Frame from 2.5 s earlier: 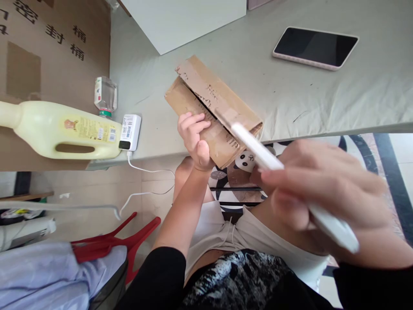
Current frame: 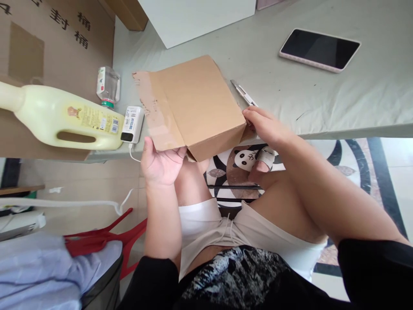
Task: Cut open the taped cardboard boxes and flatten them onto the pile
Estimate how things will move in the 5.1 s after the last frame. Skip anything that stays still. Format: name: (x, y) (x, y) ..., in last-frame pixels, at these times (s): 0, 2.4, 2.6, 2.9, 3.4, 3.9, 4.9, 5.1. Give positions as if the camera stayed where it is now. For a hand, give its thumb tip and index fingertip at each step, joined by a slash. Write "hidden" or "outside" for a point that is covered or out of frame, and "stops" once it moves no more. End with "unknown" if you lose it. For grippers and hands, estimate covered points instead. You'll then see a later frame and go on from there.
small brown cardboard box: (194, 105) (201, 130) (194, 125) (185, 122) (193, 70) (212, 70) hidden hidden
left hand: (141, 129)/(160, 125) (170, 151)/(176, 147) unknown
right hand: (240, 110)/(244, 124) (247, 117)/(254, 129) (244, 110)/(242, 115) (244, 108)/(245, 98) (266, 84)/(275, 73) (264, 92)/(264, 98) outside unknown

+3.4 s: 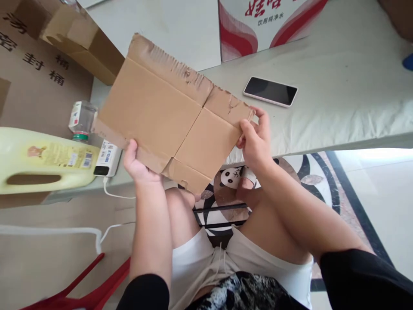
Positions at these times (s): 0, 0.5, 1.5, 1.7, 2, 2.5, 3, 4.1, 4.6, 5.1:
small brown cardboard box: (173, 114) (190, 113) hidden hidden hidden hidden hidden hidden hidden hidden
clear plastic bottle with green label and handle: hidden hidden hidden hidden hidden (301, 206) (301, 206) (333, 203) (301, 209) (235, 222)
left hand: (134, 141)/(134, 130) (124, 146)/(153, 127) (134, 135)/(167, 123) (133, 133)/(166, 126) (150, 131)/(175, 133) (158, 132)/(188, 133) (155, 132)/(186, 134) (160, 133)/(186, 132) (221, 223)/(229, 164) (244, 252)/(258, 193)
right hand: (236, 123)/(242, 114) (236, 130)/(237, 132) (376, 12)/(366, 12) unknown

